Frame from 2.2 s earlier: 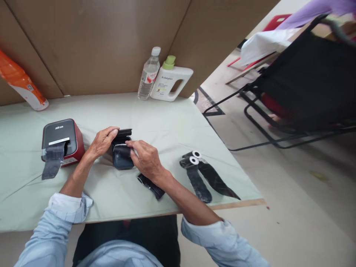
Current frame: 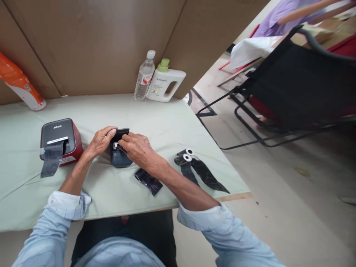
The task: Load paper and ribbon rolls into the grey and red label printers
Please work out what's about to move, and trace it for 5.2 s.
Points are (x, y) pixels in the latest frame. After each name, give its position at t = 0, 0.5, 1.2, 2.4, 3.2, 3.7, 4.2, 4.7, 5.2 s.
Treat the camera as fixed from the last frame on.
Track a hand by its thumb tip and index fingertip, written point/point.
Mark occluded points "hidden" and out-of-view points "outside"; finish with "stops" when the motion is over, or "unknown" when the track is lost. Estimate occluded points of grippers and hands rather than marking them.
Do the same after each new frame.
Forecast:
right hand: (123, 145)/(121, 148) (121, 144)/(119, 145) (120, 141)/(118, 145) (116, 142)/(116, 146) (121, 148)/(114, 146) (123, 147)/(120, 147) (121, 144)/(120, 146) (123, 154)/(117, 155) (123, 160)/(129, 144)

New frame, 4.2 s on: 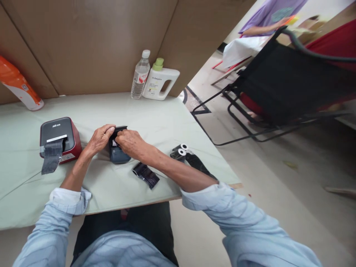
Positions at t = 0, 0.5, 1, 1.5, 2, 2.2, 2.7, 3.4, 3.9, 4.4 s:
grey label printer: (118, 147) (118, 145) (124, 141) (125, 139) (125, 137) (125, 136) (123, 134) (122, 133) (124, 133) (125, 133)
white roll with short black strip: (116, 143) (117, 143) (120, 142) (119, 142) (138, 142) (155, 144) (158, 142) stops
left hand: (114, 128)/(118, 129) (114, 127)/(117, 128) (115, 124)/(117, 126) (115, 124)/(115, 126) (114, 126)/(116, 127) (115, 125)/(116, 127) (118, 133)/(118, 128) (115, 129)/(116, 126) (117, 132)/(118, 128) (118, 135)/(121, 130)
right hand: (119, 141)/(118, 144) (121, 151)/(115, 152) (121, 157)/(127, 141) (124, 146)/(120, 139) (144, 138)/(137, 140) (157, 140)/(156, 139) (127, 145)/(127, 142) (124, 151)/(125, 142) (123, 154)/(125, 141) (123, 155)/(124, 142)

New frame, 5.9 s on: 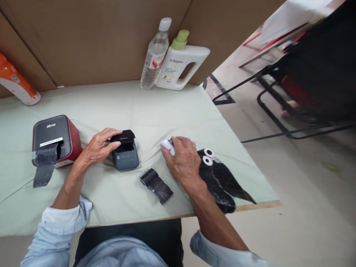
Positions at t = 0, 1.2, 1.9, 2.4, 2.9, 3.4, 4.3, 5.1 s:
grey label printer: (125, 152) (122, 155) (133, 165) (133, 165) (133, 165) (133, 165) (122, 155) (120, 156)
white roll with short black strip: (169, 147) (159, 155) (158, 170) (163, 183) (165, 192) (158, 191) (140, 163) (122, 150)
left hand: (119, 143)/(124, 134) (118, 143)/(123, 134) (143, 179)/(150, 145) (142, 181)/(165, 170) (137, 183)/(161, 175) (139, 188)/(165, 177) (118, 148)/(122, 136) (118, 137)/(123, 131)
right hand: (165, 148)/(167, 141) (155, 157)/(157, 156) (160, 171)/(155, 165) (157, 182)/(153, 175) (152, 195)/(158, 189) (148, 194)/(146, 189) (139, 166)/(137, 166) (130, 151)/(119, 146)

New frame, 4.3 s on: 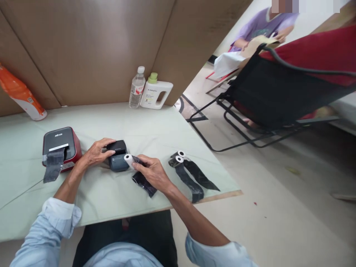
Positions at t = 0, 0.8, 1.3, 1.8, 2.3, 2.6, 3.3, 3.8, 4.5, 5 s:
grey label printer: (118, 156) (117, 156) (117, 156) (117, 157) (117, 157) (117, 157) (119, 157) (119, 157) (118, 155) (125, 142)
white roll with short black strip: (132, 160) (118, 154) (117, 154) (117, 155) (118, 156) (118, 158) hidden hidden hidden hidden
left hand: (115, 152)/(118, 143) (115, 143)/(119, 140) (114, 142)/(118, 139) (114, 143)/(118, 139) (115, 150)/(118, 141) (115, 154)/(118, 144) (114, 153)/(117, 145) (114, 154)/(118, 146) (116, 173)/(117, 147) (125, 157)/(125, 133)
right hand: (131, 163)/(130, 164) (124, 155)/(116, 151) (122, 155)/(117, 153) (121, 160)/(115, 152) (124, 164)/(117, 159) (123, 164)/(118, 160) (126, 150)/(121, 143) (124, 152)/(121, 145) (125, 149)/(121, 144) (147, 161)/(143, 156)

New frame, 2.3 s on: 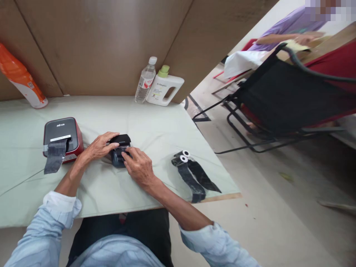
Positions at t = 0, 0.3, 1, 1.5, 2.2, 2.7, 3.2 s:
grey label printer: (120, 151) (120, 151) (122, 151) (122, 152) (120, 150) (128, 136) (148, 131)
left hand: (118, 144)/(122, 135) (118, 148)/(121, 138) (116, 147)/(119, 138) (117, 148)/(121, 140) (117, 168)/(120, 141) (127, 152)/(129, 127) (148, 143)/(148, 120)
right hand: (126, 159)/(119, 154) (126, 159)/(120, 155) (129, 145)/(124, 137) (127, 146)/(124, 140) (128, 143)/(124, 138) (151, 157)/(147, 152) (167, 165)/(162, 158)

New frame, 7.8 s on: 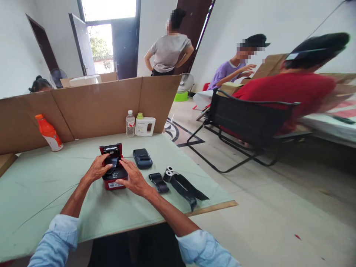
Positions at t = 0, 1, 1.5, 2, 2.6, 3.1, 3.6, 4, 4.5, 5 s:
red label printer: (114, 171) (116, 161) stops
white roll with long black strip: (112, 162) (112, 164) (113, 160) (116, 160) (166, 145) (180, 166) (180, 172) (175, 170) (167, 169) (162, 169)
left hand: (111, 165)/(111, 156) (113, 159)/(110, 160) (111, 168)/(112, 162) (117, 164)/(116, 161) (161, 147)/(168, 146) (176, 179)/(181, 166) (167, 171)/(180, 172) (169, 176)/(181, 162) (160, 173)/(165, 169) (160, 177)/(162, 169)
right hand: (117, 182)/(118, 161) (118, 169)/(118, 168) (114, 156)/(120, 163) (115, 144)/(117, 149) (195, 148)/(195, 150) (206, 180)/(203, 182) (210, 197)/(203, 190) (190, 175)/(191, 167) (173, 176)/(171, 169) (172, 173)/(172, 173)

